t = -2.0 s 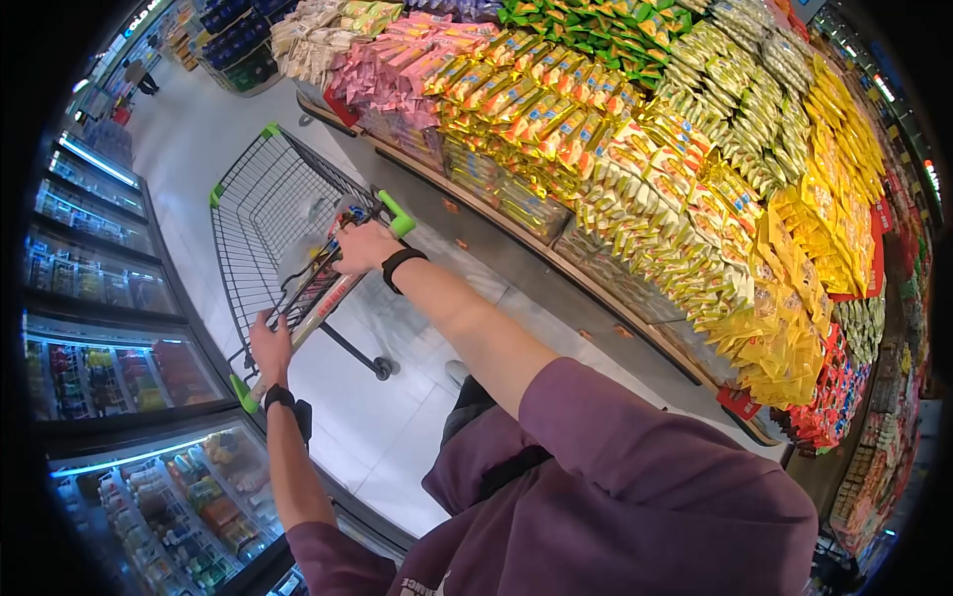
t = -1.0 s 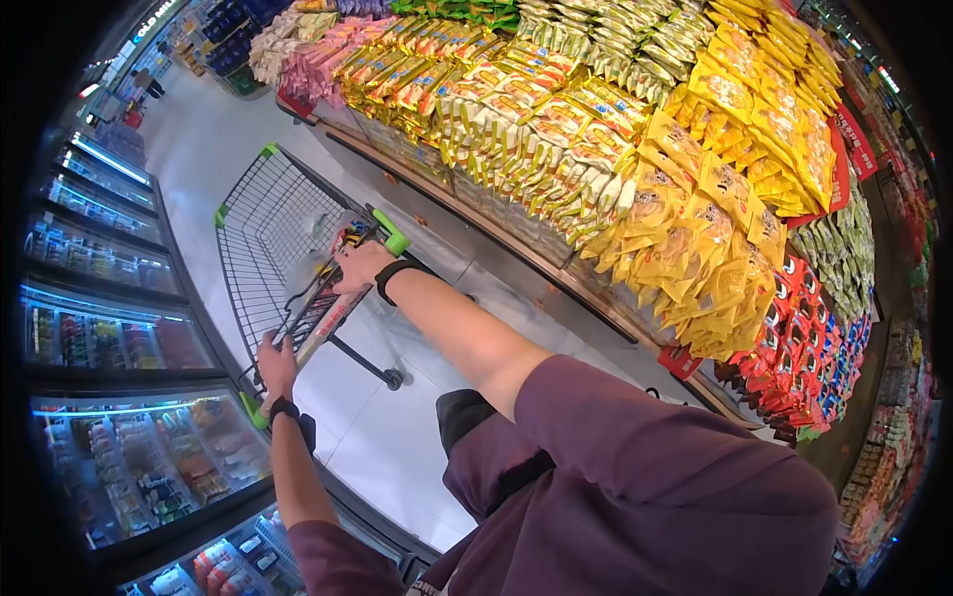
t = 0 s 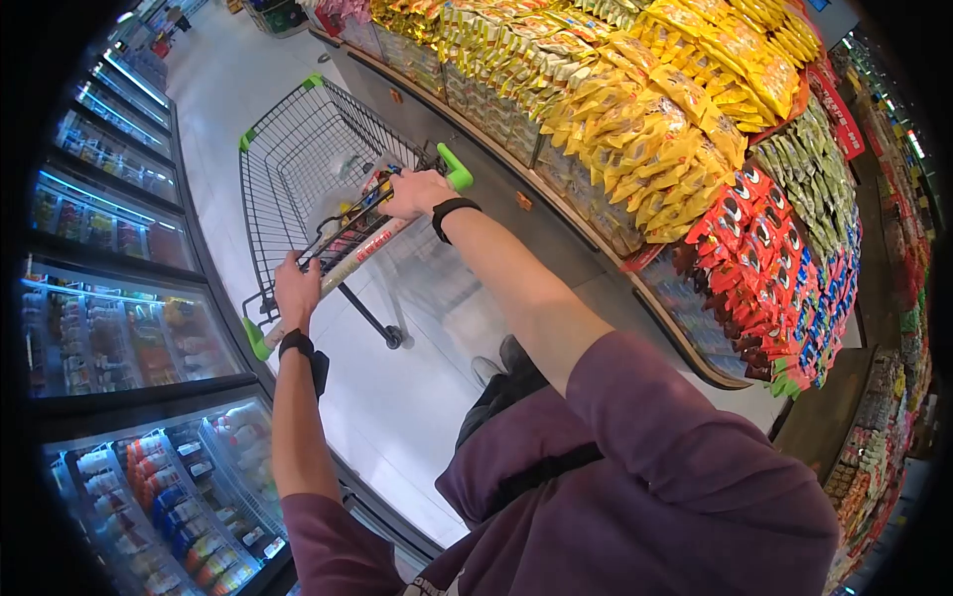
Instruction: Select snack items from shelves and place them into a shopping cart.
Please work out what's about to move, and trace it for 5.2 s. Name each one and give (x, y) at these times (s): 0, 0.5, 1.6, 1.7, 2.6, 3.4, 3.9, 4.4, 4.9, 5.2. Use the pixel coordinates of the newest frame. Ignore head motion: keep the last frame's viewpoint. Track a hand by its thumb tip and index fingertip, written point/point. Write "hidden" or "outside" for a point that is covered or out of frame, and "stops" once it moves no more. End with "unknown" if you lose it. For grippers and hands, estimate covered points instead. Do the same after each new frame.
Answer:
wire shopping cart with green corners: (325, 191) (367, 225) (495, 374) (510, 392) (604, 440) (669, 452) (699, 480) (692, 507) (692, 525) (699, 533)
left hand: (313, 261)/(298, 254) (343, 314)/(325, 303) (485, 450)/(455, 442) (501, 462)/(471, 454) (567, 514)/(547, 512) (634, 524)/(618, 525) (690, 517)/(669, 516) (702, 523)/(681, 525) (699, 538)/(683, 537) (701, 546)/(684, 546)
right hand: (381, 210)/(398, 183) (424, 270)/(434, 228) (568, 390)/(568, 350) (580, 402)/(583, 363) (649, 465)/(647, 431) (700, 471)/(695, 444) (722, 470)/(721, 446) (733, 474)/(733, 456) (735, 492)/(738, 476) (736, 505)/(738, 488)

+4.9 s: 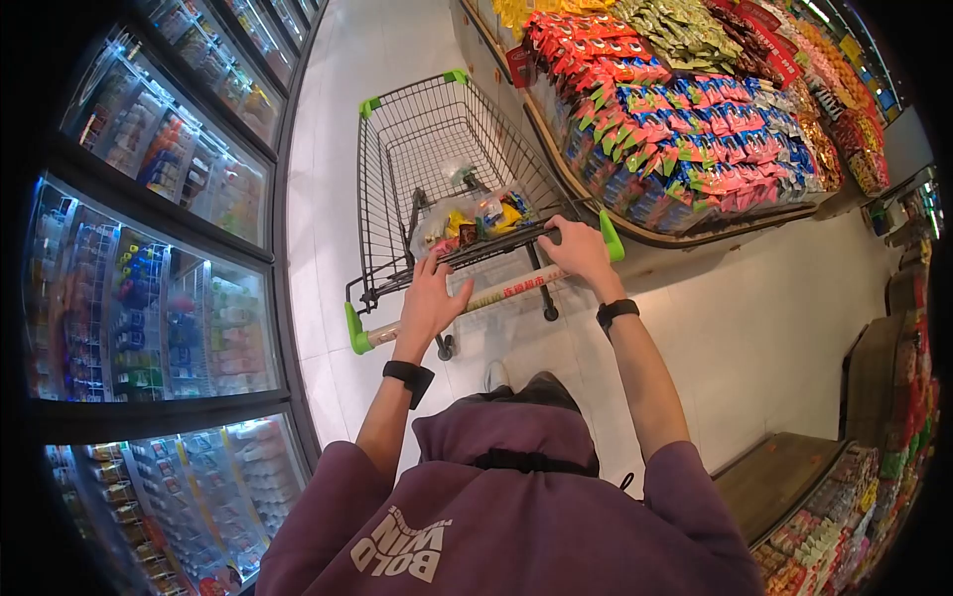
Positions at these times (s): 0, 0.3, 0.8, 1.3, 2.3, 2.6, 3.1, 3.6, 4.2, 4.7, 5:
wire shopping cart with green corners: (447, 182) (452, 207) (467, 301) (456, 372) (362, 420) (357, 438) (382, 459) (383, 459) (367, 424) (414, 355) (478, 303)
left hand: (469, 284)/(451, 272) (471, 317)/(449, 303) (456, 428)/(434, 390) (421, 487)/(407, 460) (394, 553)/(371, 511) (377, 571)/(359, 531) (357, 581)/(348, 548) (332, 563)/(331, 530) (301, 515)/(308, 476) (325, 413)/(329, 392) (372, 345)/(371, 330)
right hand: (543, 241)/(554, 228) (545, 274)/(557, 258) (529, 373)/(546, 356) (503, 455)/(517, 434) (463, 519)/(480, 504) (445, 550)/(462, 537) (431, 583)/(445, 572) (401, 583)/(417, 579) (353, 552)/(358, 550) (365, 503)/(370, 496) (385, 462)/(392, 457)

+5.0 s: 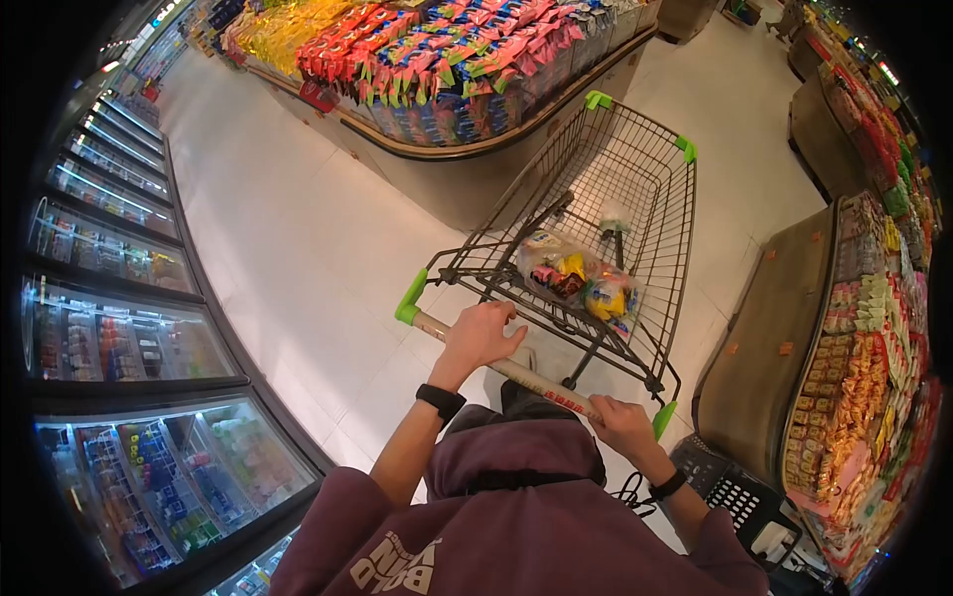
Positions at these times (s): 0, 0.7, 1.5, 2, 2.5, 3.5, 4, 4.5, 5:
wire shopping cart with green corners: (596, 238) (609, 180) (618, 156) (611, 158) (612, 164) (607, 163) (604, 153) (616, 151) (616, 151)
pink and blue Oreo packet: hidden hidden hidden hidden hidden (577, 177) (576, 174) (553, 89) (461, 90)
left hand: (523, 329)/(508, 321) (552, 201)/(539, 203) (571, 157)/(555, 166) (485, 121)/(491, 136) (418, 247)/(414, 249) (554, 137)/(547, 139) (555, 134)/(546, 136) (536, 101)/(532, 109) (442, 83)/(448, 89)
right hand: (590, 417)/(597, 404) (614, 285)/(622, 278) (629, 228)/(639, 223) (629, 205)/(640, 210) (605, 170)/(613, 176) (575, 176)/(579, 175) (577, 171)/(581, 175) (569, 85)/(573, 90) (479, 93)/(478, 98)

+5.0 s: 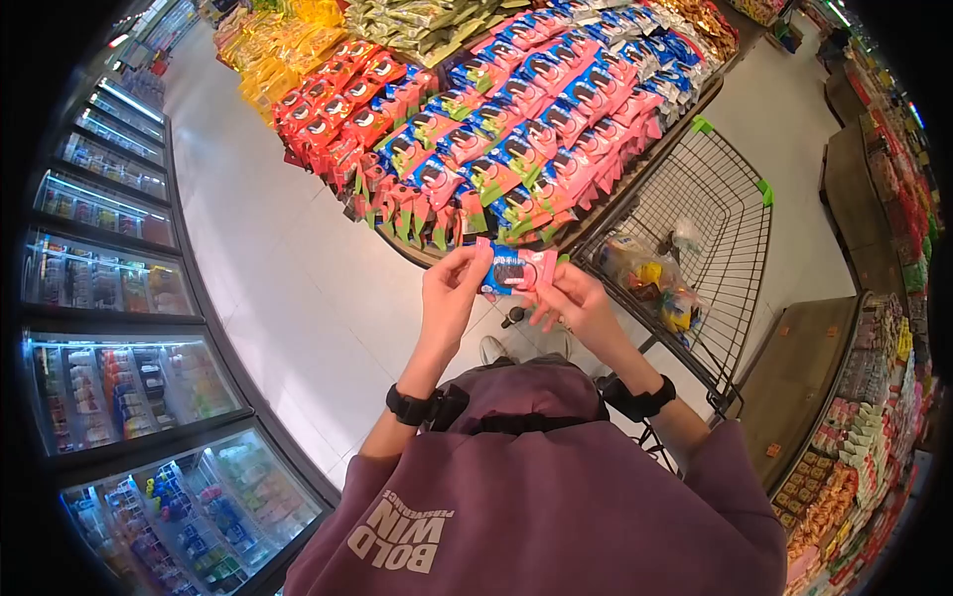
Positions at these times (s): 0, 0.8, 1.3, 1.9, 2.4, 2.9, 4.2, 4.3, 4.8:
pink and blue Oreo packet: (515, 270) (510, 203) (528, 177) (485, 163) (456, 164) (452, 164) (437, 165) (437, 165) (440, 155)
left hand: (485, 253)/(494, 255) (477, 213)/(474, 221) (378, 135)/(432, 121) (395, 162)/(388, 140) (430, 156)/(430, 153) (422, 142)/(426, 152) (399, 165)/(400, 158) (401, 165)/(402, 156) (407, 155)/(407, 149)
right hand: (542, 285)/(539, 289) (548, 186)/(537, 208) (568, 161)/(549, 178) (518, 146)/(501, 161) (491, 157)/(490, 167) (489, 153)/(487, 170) (471, 182)/(467, 178) (469, 182)/(465, 177) (462, 166)/(476, 151)

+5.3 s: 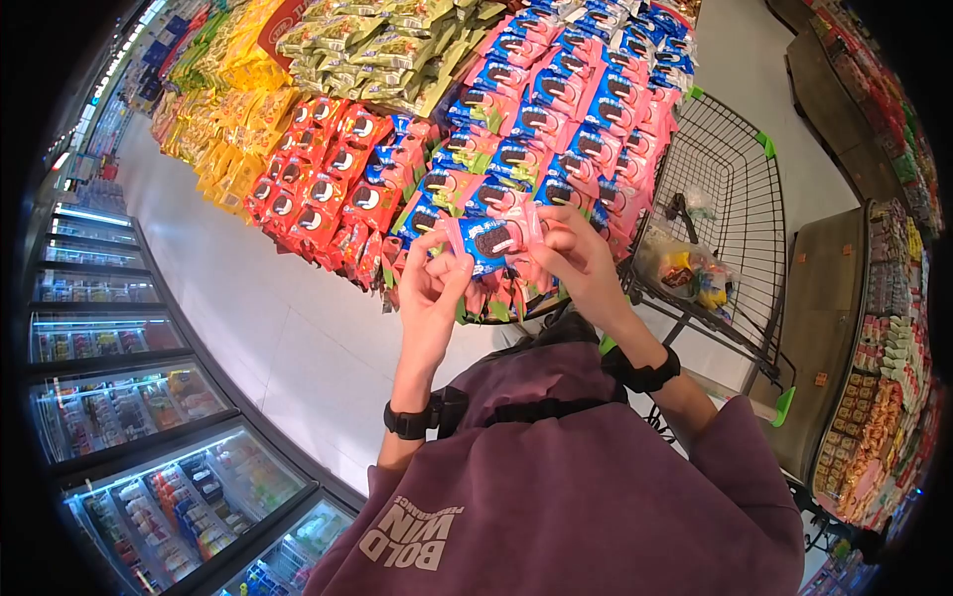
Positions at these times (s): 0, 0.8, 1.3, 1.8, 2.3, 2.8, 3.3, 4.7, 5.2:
pink and blue Oreo packet: (496, 240) (504, 259) (507, 271) (508, 254) (503, 259) (493, 222) (493, 239) (499, 259) (495, 260)
left hand: (465, 260)/(456, 235) (466, 265)/(463, 229) (462, 254)/(467, 263) (501, 277)/(489, 250) (498, 281)/(489, 253) (500, 277)/(499, 256) (495, 278)/(478, 259) (490, 280)/(474, 248) (492, 285)/(474, 249)
right hand: (536, 248)/(535, 218) (537, 240)/(525, 247) (544, 239)/(540, 250) (526, 259)/(521, 248) (520, 275)/(523, 243) (502, 272)/(511, 216) (509, 263)/(515, 238) (507, 285)/(506, 247) (502, 278)/(504, 235)

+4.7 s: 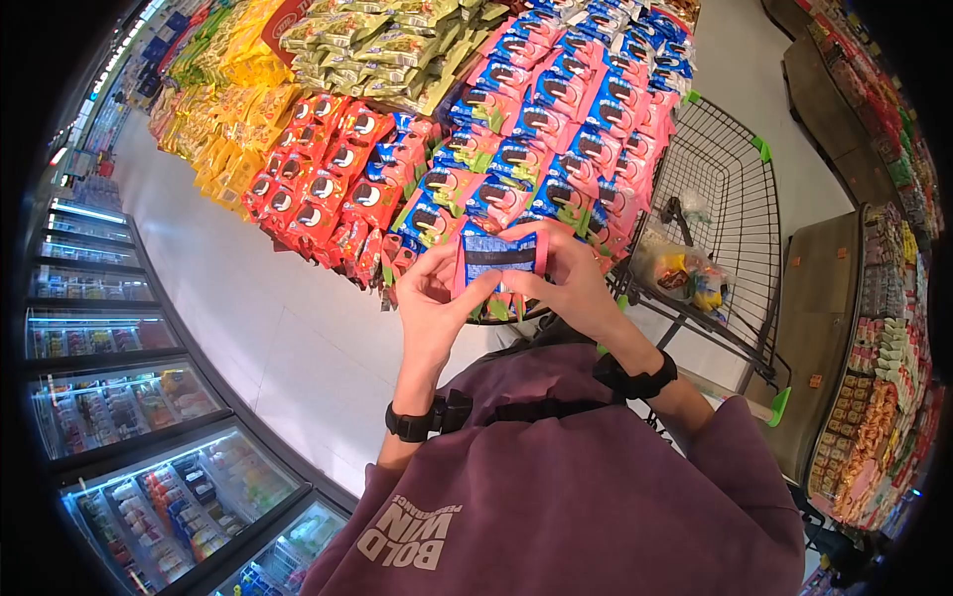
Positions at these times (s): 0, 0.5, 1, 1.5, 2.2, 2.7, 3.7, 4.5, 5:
pink and blue Oreo packet: (500, 256) (496, 257) (474, 256) (508, 239) (517, 277) (528, 254) (604, 146) (613, 138) (613, 138)
left hand: (491, 277)/(476, 246) (494, 282)/(476, 247) (476, 278)/(458, 250) (503, 281)/(479, 251) (522, 298)/(509, 261) (523, 281)/(504, 240) (584, 162)/(579, 129) (579, 154)/(612, 111) (579, 151)/(609, 112)
right hand: (509, 282)/(508, 244) (504, 275)/(505, 233) (506, 270)/(505, 229) (527, 246)/(518, 223) (528, 266)/(527, 243) (542, 273)/(544, 232) (627, 161)/(635, 160) (594, 171)/(623, 111) (605, 150)/(645, 94)

